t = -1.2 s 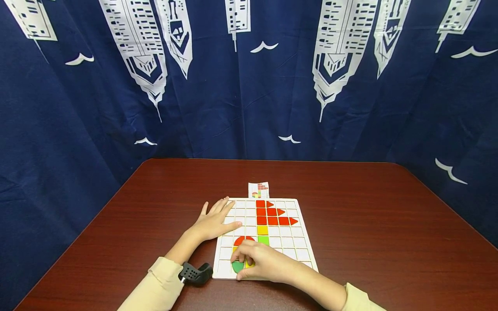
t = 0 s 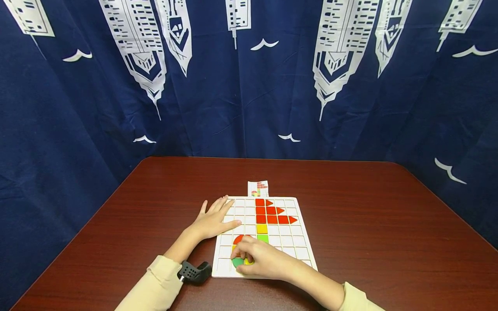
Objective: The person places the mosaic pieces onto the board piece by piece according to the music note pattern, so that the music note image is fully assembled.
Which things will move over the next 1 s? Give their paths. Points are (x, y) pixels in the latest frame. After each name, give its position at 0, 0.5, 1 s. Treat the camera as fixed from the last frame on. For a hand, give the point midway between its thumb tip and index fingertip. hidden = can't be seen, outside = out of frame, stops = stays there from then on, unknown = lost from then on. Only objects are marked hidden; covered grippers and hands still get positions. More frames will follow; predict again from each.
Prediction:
right hand: (241, 266) (245, 247) (301, 195)

